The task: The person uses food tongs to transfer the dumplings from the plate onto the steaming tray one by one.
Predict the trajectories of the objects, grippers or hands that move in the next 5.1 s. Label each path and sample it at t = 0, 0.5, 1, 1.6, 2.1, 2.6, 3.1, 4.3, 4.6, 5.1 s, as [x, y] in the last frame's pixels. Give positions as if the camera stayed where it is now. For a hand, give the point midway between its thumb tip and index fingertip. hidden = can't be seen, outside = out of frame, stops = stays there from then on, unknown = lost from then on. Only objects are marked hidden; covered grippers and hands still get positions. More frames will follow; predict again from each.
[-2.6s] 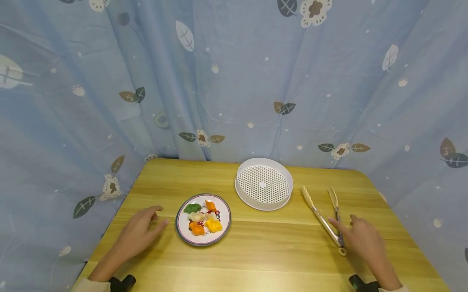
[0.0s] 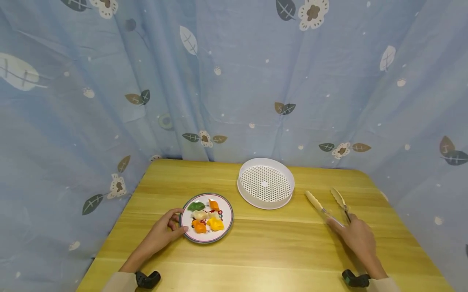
metal tongs with cream tips: [336, 217] [336, 213] [324, 209] [311, 208] [298, 208] [281, 209] [262, 214] [243, 215] stops
right hand: [339, 217] [333, 218] [322, 216] [310, 210] [296, 212] [278, 211] [261, 217] [244, 219] stops

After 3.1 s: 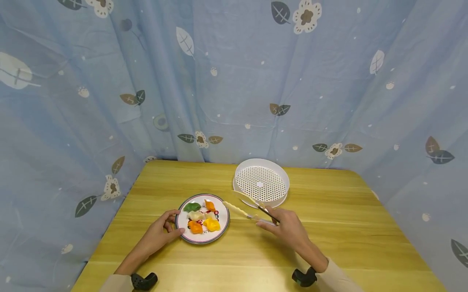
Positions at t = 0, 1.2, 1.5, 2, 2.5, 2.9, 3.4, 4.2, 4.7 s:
metal tongs with cream tips: [258, 213] [239, 215] [237, 214] [238, 213] [246, 208] [259, 199] [272, 189] [282, 184] [283, 182]
orange dumpling: [210, 206] [210, 206] [210, 206] [212, 202] [219, 195] [233, 183] [249, 172] [263, 168] [266, 169]
right hand: [258, 217] [240, 219] [238, 217] [238, 216] [247, 210] [260, 202] [274, 192] [284, 186] [283, 187]

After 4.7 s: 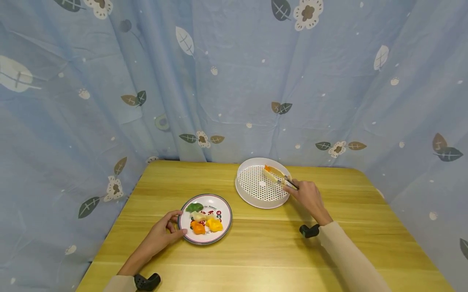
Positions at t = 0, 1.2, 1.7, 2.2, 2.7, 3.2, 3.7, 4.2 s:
metal tongs with cream tips: [285, 182] [283, 181] [275, 186] [266, 193] [256, 203] [253, 213] [255, 218] [253, 222]
right hand: [285, 186] [284, 188] [275, 192] [267, 197] [258, 207] [253, 216] [257, 224] [254, 226]

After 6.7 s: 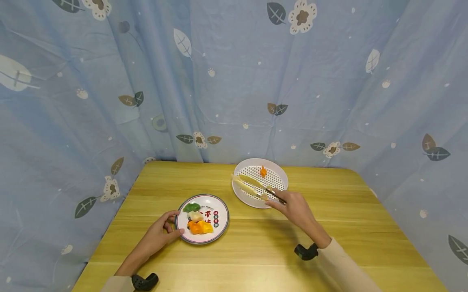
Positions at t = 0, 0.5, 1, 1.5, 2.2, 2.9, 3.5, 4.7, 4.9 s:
metal tongs with cream tips: [265, 193] [271, 187] [274, 185] [272, 182] [270, 180] [269, 182] [265, 194] [248, 210] [246, 214]
white dumpling: [236, 178] [247, 173] [254, 173] stops
right hand: [267, 196] [273, 192] [275, 189] [273, 189] [271, 185] [272, 187] [265, 198] [250, 213] [248, 218]

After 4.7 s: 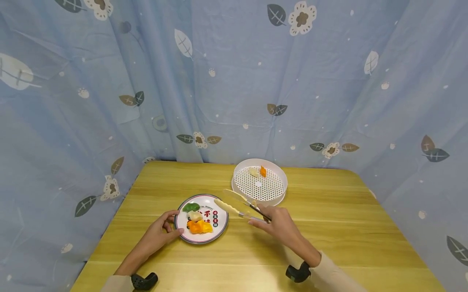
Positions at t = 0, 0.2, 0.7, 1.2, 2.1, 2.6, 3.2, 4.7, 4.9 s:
metal tongs with cream tips: [247, 209] [246, 214] [243, 221] [240, 227] [240, 230] [244, 222] [258, 204] [264, 177] [266, 180]
yellow dumpling: [205, 227] [205, 227] [205, 227] [205, 227] [207, 224] [211, 212] [229, 189] [245, 170] [246, 173]
right hand: [250, 213] [247, 218] [247, 230] [241, 234] [241, 234] [249, 225] [262, 207] [265, 181] [267, 183]

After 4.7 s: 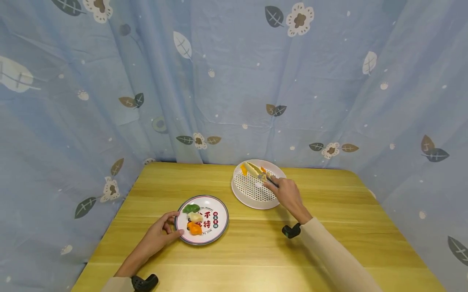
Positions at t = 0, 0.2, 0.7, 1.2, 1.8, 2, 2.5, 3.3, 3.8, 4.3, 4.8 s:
metal tongs with cream tips: [263, 178] [265, 180] [276, 188] [276, 191] [269, 193] [264, 195] [258, 197] [238, 219] [233, 227] [227, 232] [226, 233]
yellow dumpling: [244, 170] [246, 173] [251, 177] stops
right hand: [265, 181] [267, 183] [278, 192] [278, 195] [271, 197] [266, 199] [258, 201] [241, 228] [234, 232] [230, 234] [228, 235]

